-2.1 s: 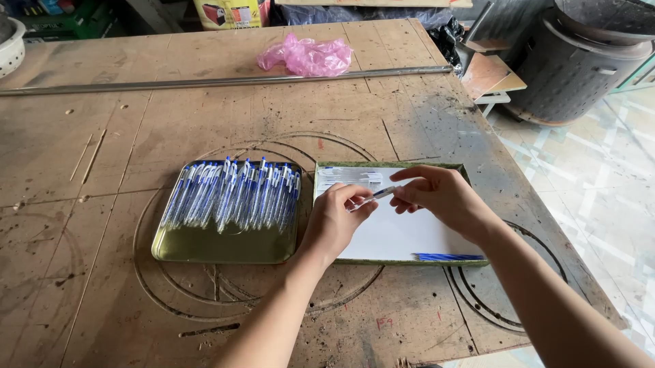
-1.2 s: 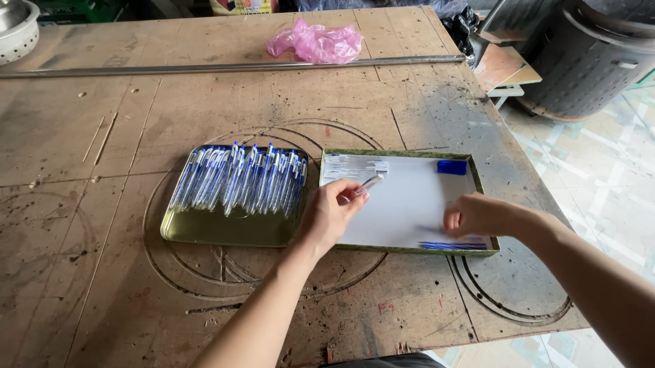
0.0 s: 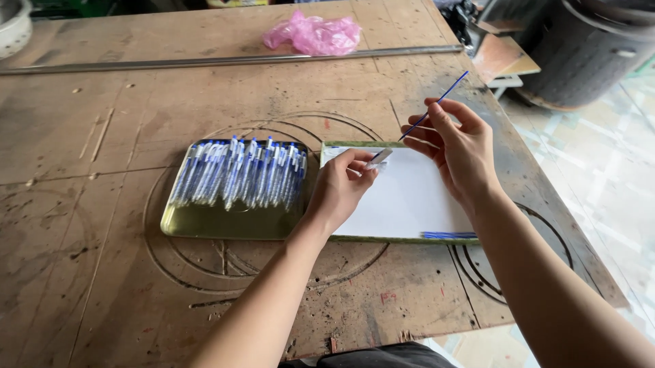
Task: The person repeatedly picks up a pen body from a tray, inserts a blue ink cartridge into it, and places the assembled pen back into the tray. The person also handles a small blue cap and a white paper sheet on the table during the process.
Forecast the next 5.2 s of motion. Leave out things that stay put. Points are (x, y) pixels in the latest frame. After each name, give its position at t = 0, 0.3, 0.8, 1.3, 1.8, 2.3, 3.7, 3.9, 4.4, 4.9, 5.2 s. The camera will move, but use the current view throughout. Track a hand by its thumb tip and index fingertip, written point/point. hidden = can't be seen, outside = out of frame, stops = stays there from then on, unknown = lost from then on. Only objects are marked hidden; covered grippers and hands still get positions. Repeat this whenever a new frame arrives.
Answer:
clear pen barrel with white clip: (372, 162) (414, 176) (436, 185) (389, 191) (372, 191) (370, 193) (444, 199) (437, 196) (400, 183) (338, 171) (328, 169)
blue ink cartridge: (434, 105) (491, 127) (478, 164) hidden hidden hidden hidden hidden hidden hidden hidden
small blue pen cap: hidden hidden hidden hidden hidden hidden (487, 180) (478, 176) (434, 163) (365, 152) (350, 157)
left hand: (374, 173)/(375, 164) (413, 185)/(416, 177) (440, 195)/(439, 186) (391, 202)/(391, 191) (376, 199)/(376, 190) (375, 201)/(374, 192) (447, 206)/(448, 196) (439, 204)/(439, 194) (400, 191)/(403, 182) (343, 178)/(342, 168) (331, 175)/(330, 167)
right hand: (432, 105)/(426, 103) (487, 126)/(480, 123) (469, 169)/(460, 164) (442, 186)/(443, 165) (447, 179)/(445, 161) (449, 180)/(444, 168) (498, 173)/(496, 167) (485, 170)/(482, 164) (435, 160)/(432, 155) (372, 154)/(372, 150) (359, 167)/(356, 157)

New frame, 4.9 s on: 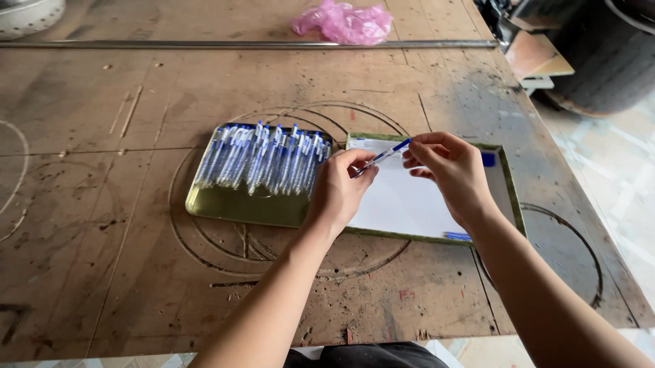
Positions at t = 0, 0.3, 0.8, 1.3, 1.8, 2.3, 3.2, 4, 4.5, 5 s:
clear pen barrel with white clip: (372, 162) (362, 159) (385, 150) (378, 151) (351, 157) (263, 150) hidden hidden hidden hidden
small blue pen cap: (402, 144) (385, 148) (403, 143) (398, 144) (368, 145) hidden hidden hidden hidden hidden
clear pen barrel with white clip: hidden hidden hidden hidden hidden hidden hidden (371, 167) (321, 196) (290, 214)
left hand: (377, 168)/(376, 158) (364, 165)/(364, 157) (381, 154)/(380, 151) (378, 161)/(367, 147) (353, 161)/(345, 165) (274, 155)/(270, 149) (254, 172)/(251, 171) (371, 176)/(364, 174) (329, 186)/(328, 194) (296, 222)/(301, 242)
right hand: (410, 147)/(410, 143) (395, 158)/(392, 149) (438, 153)/(426, 146) (414, 144)/(402, 136) (389, 165)/(379, 155) (420, 181)/(412, 171) (365, 171)/(367, 160) (380, 182)/(376, 165) (373, 207)/(368, 198) (343, 220)/(343, 213)

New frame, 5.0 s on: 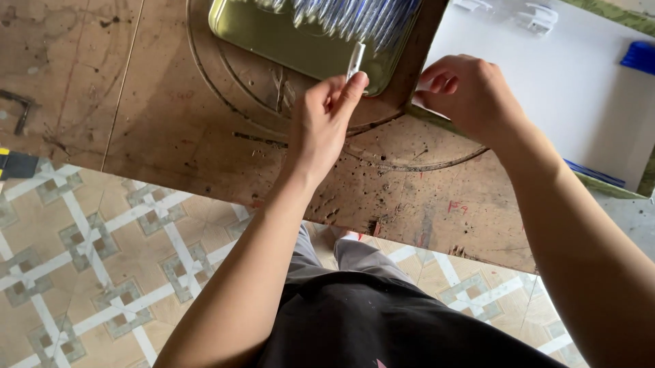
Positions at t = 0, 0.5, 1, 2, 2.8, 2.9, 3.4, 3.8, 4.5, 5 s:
clear pen barrel with white clip: (353, 67) (355, 74) (378, 69) (396, 7) (497, 52) (508, 57) (554, 70) (595, 68) (556, 42) (584, 43)
left hand: (360, 82)/(356, 113) (360, 87)/(366, 108) (383, 81)/(384, 105) (401, 26)/(397, 49) (513, 74)/(503, 54) (527, 77)/(512, 57) (575, 89)/(545, 75) (621, 87)/(585, 71) (575, 56)/(558, 43) (600, 59)/(583, 48)
right hand: (415, 99)/(418, 88) (420, 95)/(424, 79) (420, 93)/(424, 78) (432, 83)/(439, 67) (534, 74)/(533, 73) (562, 69)/(558, 57) (634, 56)/(607, 53) outside/(647, 58) outside unknown

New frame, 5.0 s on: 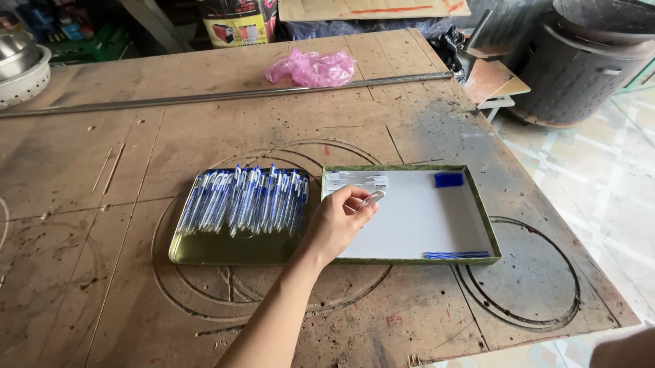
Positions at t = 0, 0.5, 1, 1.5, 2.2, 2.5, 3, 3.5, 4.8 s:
clear pen barrel with white clip: (366, 201) (355, 206) (347, 213) (339, 213) (348, 209) (374, 203) (399, 187) (376, 182) (377, 196)
blue ink cartridge: hidden hidden hidden (427, 224) (387, 166) (419, 167) (440, 160) hidden hidden
left hand: (374, 206)/(370, 202) (364, 211)/(360, 206) (356, 217)/(352, 212) (351, 216)/(344, 217) (361, 206)/(364, 197) (391, 200)/(389, 196) (420, 185)/(416, 184) (389, 179)/(389, 180) (395, 191)/(392, 192)
right hand: (617, 110)/(590, 102) (436, 249)/(439, 244) (450, 266)/(449, 261) (426, 228)/(419, 218) (382, 170)/(377, 163) (412, 171)/(420, 152) (429, 167)/(430, 157) (448, 205)/(444, 205) (402, 175)/(402, 167)

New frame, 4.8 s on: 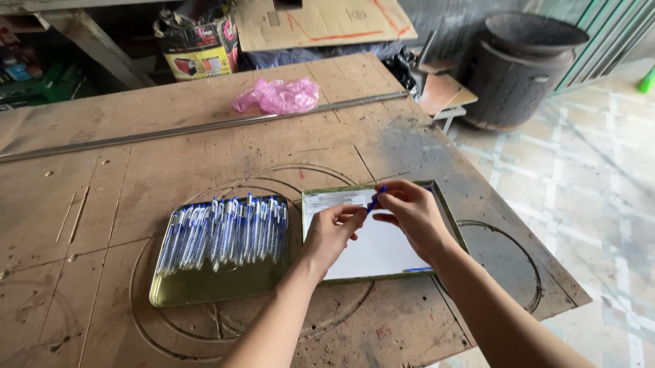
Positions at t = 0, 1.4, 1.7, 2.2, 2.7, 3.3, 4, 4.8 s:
clear pen barrel with white clip: (353, 215) (299, 232) (298, 221) (296, 205) (303, 207) (308, 196) (296, 193) (190, 224)
small blue pen cap: (376, 198) (317, 222) (313, 215) (309, 198) (313, 201) (323, 185) (308, 181) hidden
left hand: (369, 209)/(367, 209) (310, 232)/(312, 225) (311, 220)/(315, 214) (308, 210)/(304, 196) (319, 213)/(313, 197) (313, 203)/(311, 195) (297, 200)/(294, 198) (193, 235)/(189, 229)
right hand: (374, 193)/(373, 185) (322, 217)/(327, 209) (316, 213)/(320, 208) (307, 195)/(310, 194) (309, 200)/(313, 195) (326, 180)/(320, 182) (337, 180)/(327, 184) (313, 203)/(304, 206)

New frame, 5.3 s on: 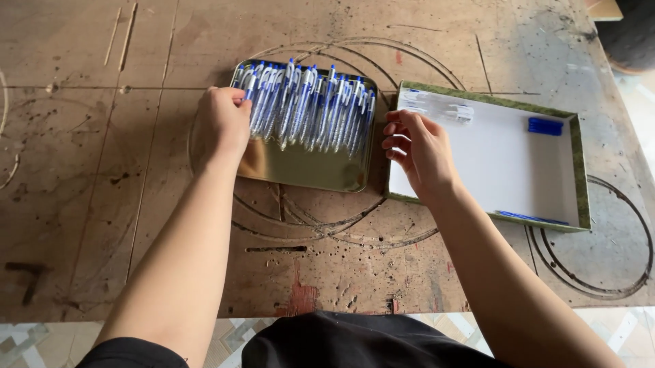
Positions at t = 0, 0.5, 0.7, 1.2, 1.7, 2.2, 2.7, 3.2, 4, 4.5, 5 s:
clear pen barrel with white clip: hidden hidden hidden hidden (467, 109) (455, 138) (409, 162) (458, 145) (482, 167) (463, 144) (486, 143)
left hand: (247, 106)/(242, 97) (355, 110)/(355, 103) (407, 116)/(409, 111) (440, 119)/(443, 115) (465, 116)/(457, 115) (451, 147)/(443, 148) (406, 173)/(403, 171) (464, 164)/(450, 170) (479, 186)/(475, 174) (490, 169)/(482, 146) (491, 159)/(472, 154)
right hand: (401, 114)/(387, 118) (439, 165)/(434, 157) (490, 199)/(486, 190) (526, 210)/(523, 202) (521, 192)/(519, 186) (416, 196)/(425, 184) (401, 190)/(401, 189) (463, 186)/(461, 191) (569, 137)/(561, 129) (504, 146)/(495, 141) (552, 127)/(535, 119)

